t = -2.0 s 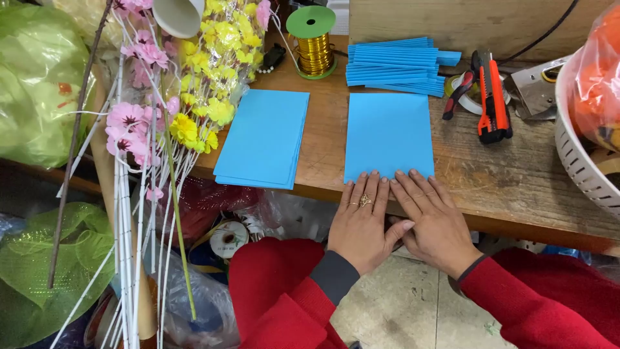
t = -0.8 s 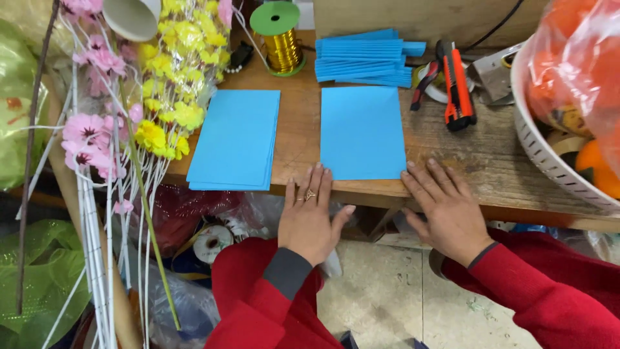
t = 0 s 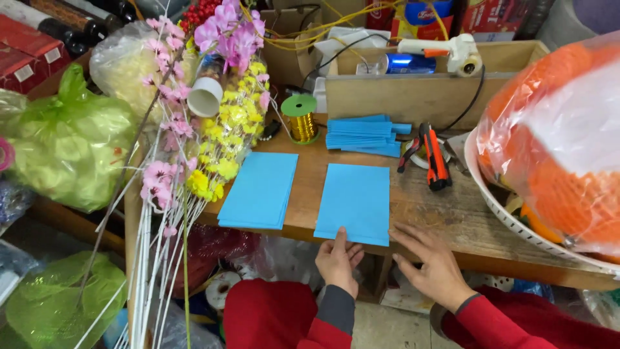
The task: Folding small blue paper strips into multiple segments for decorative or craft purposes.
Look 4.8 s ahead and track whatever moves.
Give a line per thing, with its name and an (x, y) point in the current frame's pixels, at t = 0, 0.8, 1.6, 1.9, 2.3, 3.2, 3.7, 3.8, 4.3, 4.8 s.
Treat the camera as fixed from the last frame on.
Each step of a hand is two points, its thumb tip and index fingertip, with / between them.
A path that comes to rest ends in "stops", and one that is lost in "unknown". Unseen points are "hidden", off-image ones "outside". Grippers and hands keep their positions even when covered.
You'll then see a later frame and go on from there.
single blue paper sheet: (355, 203) (346, 196) (361, 186) (362, 186) (359, 189) stops
left hand: (341, 234)/(344, 243) (367, 237)/(374, 223) (339, 223)/(343, 220) (347, 218)/(351, 216) (347, 220)/(353, 219) (362, 238)/(358, 219) (360, 240)/(358, 219) (360, 239)/(357, 219) (360, 243)/(355, 219) (359, 259)/(349, 224)
right hand: (396, 256)/(389, 232) (387, 230)/(379, 225) (374, 218)/(372, 215) (376, 218)/(374, 217) (376, 217)/(375, 212) (379, 232)/(369, 219) (372, 237)/(368, 221) (372, 237)/(367, 222) (403, 233)/(396, 221) (402, 235)/(396, 221)

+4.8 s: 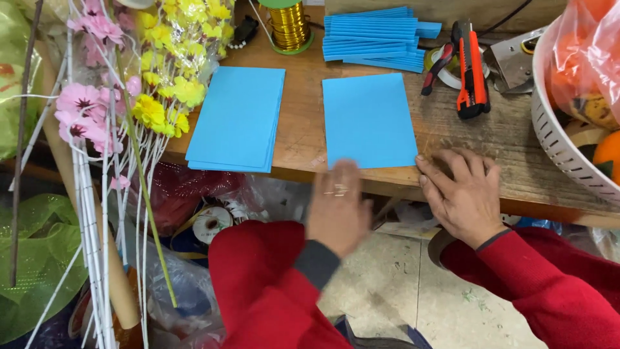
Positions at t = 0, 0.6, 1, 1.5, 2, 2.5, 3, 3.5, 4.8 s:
single blue paper sheet: (369, 121) (333, 155) (342, 100) (362, 128) (362, 125) (362, 125) (363, 126) (363, 125) (358, 131)
left hand: (367, 206)/(356, 166) (337, 177)/(336, 183) (353, 164)/(356, 124) (347, 179)/(358, 170) (347, 163)/(355, 160) (355, 168)/(356, 165) (371, 192)/(364, 163) (365, 194)/(364, 162) (385, 204)/(362, 169)
right hand: (423, 179)/(416, 160) (402, 200)/(388, 184) (402, 179)/(397, 152) (408, 168)/(398, 163) (393, 160)/(392, 157) (391, 159)/(391, 155) (393, 164)/(386, 153) (378, 183)/(370, 164) (389, 185)/(378, 157)

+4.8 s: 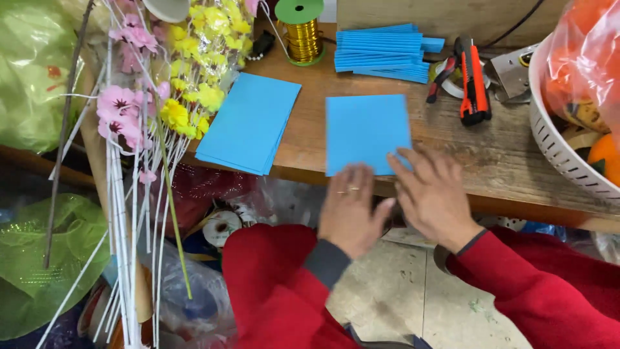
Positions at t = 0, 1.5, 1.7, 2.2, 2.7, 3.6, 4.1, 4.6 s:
left hand: (394, 203)/(372, 170) (374, 177)/(383, 161) (358, 184)/(367, 175) (359, 160)/(363, 160) (363, 165)/(363, 164) (374, 189)/(374, 161) (390, 195)/(379, 165) (345, 202)/(336, 166)
right hand: (397, 186)/(387, 159) (405, 176)/(396, 168) (410, 173)/(405, 167) (395, 159)/(395, 157) (394, 161)/(392, 154) (387, 182)/(381, 167) (420, 181)/(414, 167) (421, 181)/(413, 168)

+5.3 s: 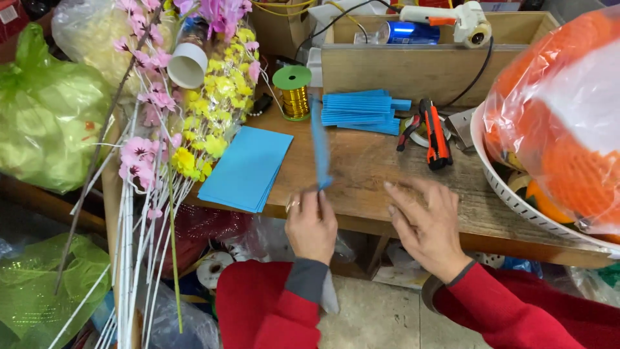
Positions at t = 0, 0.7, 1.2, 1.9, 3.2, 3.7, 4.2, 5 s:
single blue paper sheet: (320, 143) (354, 179) (348, 176) (347, 174) (348, 174) (346, 173) (349, 174) (339, 179)
left hand: (320, 193)/(321, 185) (341, 214)/(346, 206) (332, 204)/(337, 204) (341, 201)/(341, 199) (342, 206)/(342, 206) (357, 227)/(342, 199) (330, 226)/(313, 200) (342, 200)/(347, 177)
right hand: (395, 207)/(385, 185) (380, 208)/(371, 201) (367, 207)/(366, 203) (367, 198)/(368, 192) (385, 212)/(377, 200) (386, 211)/(377, 199) (392, 213)/(385, 201) (376, 203)/(361, 193)

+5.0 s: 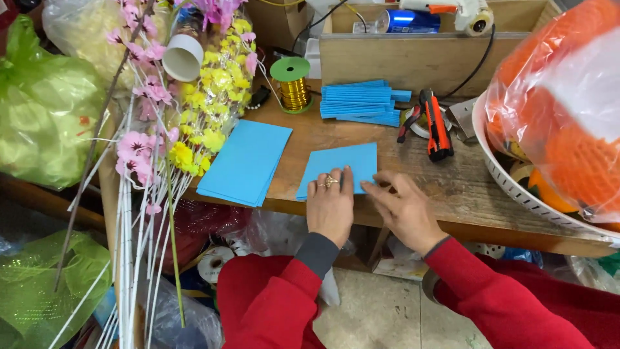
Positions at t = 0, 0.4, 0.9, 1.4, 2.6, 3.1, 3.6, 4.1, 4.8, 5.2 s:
single blue paper sheet: (340, 171) (347, 175) (350, 170) (350, 171) (350, 171) (352, 173) (316, 154) (347, 173) (351, 175) (352, 175)
left hand: (343, 192)/(348, 169) (338, 209)/(345, 201) (343, 192)/(346, 192) (344, 198)/(344, 196) (374, 219)/(364, 192) (335, 220)/(305, 200) (318, 188)/(311, 170) (335, 203)/(342, 189) (343, 197)/(344, 197) (346, 198)/(347, 197)
right hand: (377, 195)/(362, 184) (376, 207)/(370, 196) (373, 191)/(371, 187) (373, 195)/(372, 188) (396, 205)/(389, 192) (396, 211)/(392, 199) (387, 203)/(382, 174) (379, 198)/(374, 192) (371, 195)/(370, 190) (373, 194)/(371, 189)

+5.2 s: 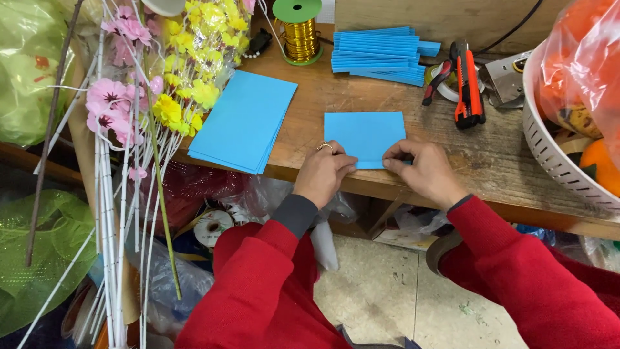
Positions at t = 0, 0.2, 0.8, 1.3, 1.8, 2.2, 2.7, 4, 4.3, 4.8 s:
single blue paper sheet: (365, 140) (365, 140) (365, 140) (366, 140) (366, 140) (367, 139) (327, 109) (367, 131) (375, 137) (369, 143)
left hand: (356, 166)/(357, 164) (355, 165)/(358, 164) (354, 168)/(357, 167) (361, 174)/(355, 168) (340, 187)/(339, 164) (326, 186)/(311, 181) (322, 152)/(322, 149) (343, 153)/(360, 142) (346, 173)/(365, 155) (352, 166)/(353, 169)
right hand: (388, 162)/(386, 157) (386, 165)/(384, 159) (370, 182)/(367, 165) (409, 180)/(401, 167) (410, 179)/(402, 165) (409, 180)/(400, 164) (416, 176)/(413, 148) (401, 152)/(395, 156) (402, 171)/(396, 159) (398, 167)/(394, 163)

